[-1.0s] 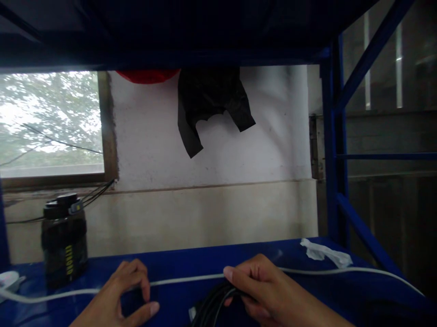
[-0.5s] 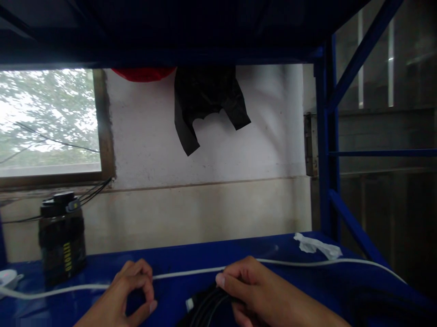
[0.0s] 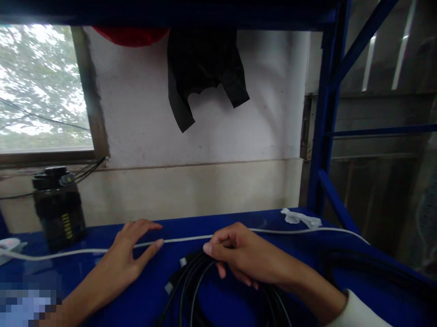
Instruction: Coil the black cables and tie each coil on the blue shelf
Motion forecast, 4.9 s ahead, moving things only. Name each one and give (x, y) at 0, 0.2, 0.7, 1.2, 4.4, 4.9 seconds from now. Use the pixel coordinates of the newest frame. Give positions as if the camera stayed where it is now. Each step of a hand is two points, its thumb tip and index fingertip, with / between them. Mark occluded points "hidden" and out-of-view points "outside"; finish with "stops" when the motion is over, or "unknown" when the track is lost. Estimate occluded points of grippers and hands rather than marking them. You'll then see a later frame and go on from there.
coiled black cable: (225, 298) (233, 306) (232, 310) (233, 320) (219, 288) (230, 307)
left hand: (162, 245)/(162, 234) (166, 245)/(168, 238) (166, 249)/(167, 241) (164, 245)/(164, 239) (143, 286)/(128, 294) (148, 286)/(146, 290)

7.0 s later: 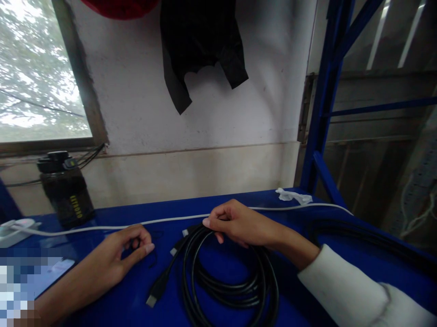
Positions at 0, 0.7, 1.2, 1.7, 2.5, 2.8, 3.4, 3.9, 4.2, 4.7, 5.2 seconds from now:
thin black twist tie: (150, 247) (180, 226) (212, 214) (209, 215) (206, 216) (205, 216) (207, 217) (208, 215) stops
left hand: (156, 244)/(146, 255) (184, 222)/(183, 228) (216, 214)/(217, 215) (213, 212)/(214, 212) (211, 211)/(208, 217) (210, 211)/(208, 218) (210, 215)/(208, 218) (210, 214)/(208, 216) (209, 213)/(208, 217) (210, 211)/(210, 216) (212, 209)/(211, 214)
right hand: (203, 223)/(218, 237) (202, 219)/(211, 234) (207, 203)/(214, 222) (206, 208)/(215, 217) (202, 215)/(213, 220) (203, 216)/(214, 221) (203, 226)/(216, 225) (208, 222)/(217, 225) (209, 218)/(222, 225) (206, 228)/(217, 226) (204, 237)/(209, 218)

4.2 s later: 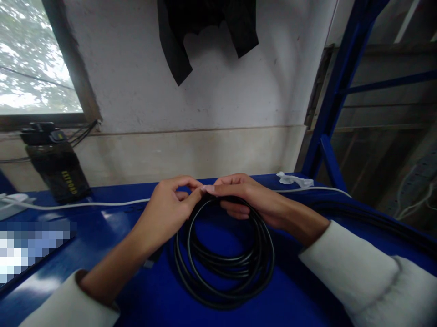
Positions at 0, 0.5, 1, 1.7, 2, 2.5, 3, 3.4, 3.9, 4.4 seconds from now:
coiled black cable: (223, 251) (221, 248) (219, 246) (217, 246) (217, 245) (218, 243) (215, 243) stops
left hand: (207, 190)/(206, 195) (209, 188)/(208, 194) (211, 185)/(209, 191) (210, 185)/(208, 190) (209, 185)/(207, 189) (207, 183)/(207, 189) (206, 183)/(206, 189) (207, 184)/(208, 189) (217, 192)/(212, 191) (217, 193)/(210, 193)
right hand: (207, 193)/(221, 201) (204, 203)/(215, 202) (201, 211)/(208, 195) (202, 214)/(205, 208) (202, 212)/(203, 205) (202, 198)/(204, 198) (202, 212)/(207, 207) (202, 209)/(207, 212) (205, 210)/(209, 209) (203, 215)/(210, 208)

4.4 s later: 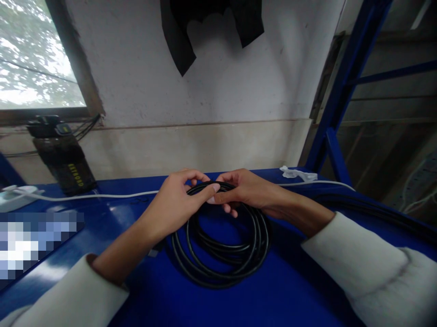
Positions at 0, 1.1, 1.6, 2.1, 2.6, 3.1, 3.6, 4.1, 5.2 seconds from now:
thin black twist tie: hidden (216, 184) (214, 184) (213, 184) (213, 185) (215, 183) (209, 181) (207, 181) (207, 178)
left hand: (221, 184)/(214, 185) (221, 185)/(217, 180) (219, 184)/(213, 177) (216, 182)/(213, 177) (218, 187)/(217, 179) (219, 183)/(217, 184) (215, 180)/(211, 184) (211, 181)/(211, 180) (215, 178)/(211, 180)
right hand: (207, 205)/(214, 199) (214, 190)/(212, 184) (212, 190)/(210, 196) (212, 192)/(216, 204) (211, 202)/(219, 203) (211, 198)/(216, 197) (209, 189)/(212, 192) (209, 189)/(213, 193) (209, 186)/(210, 182)

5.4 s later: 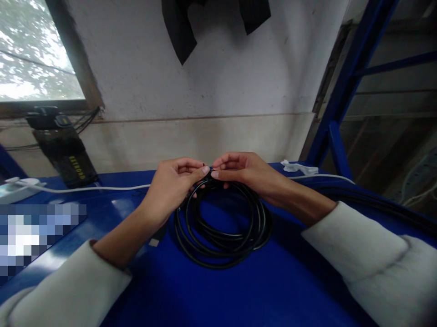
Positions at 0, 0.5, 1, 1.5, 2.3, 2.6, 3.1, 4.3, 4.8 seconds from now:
left hand: (217, 169)/(208, 170) (214, 168)/(210, 174) (212, 169)/(212, 172) (214, 169)/(211, 175) (213, 168)/(212, 171) (213, 167)/(213, 170) (215, 167)/(217, 168) (215, 168)/(216, 171) (221, 170)/(214, 171)

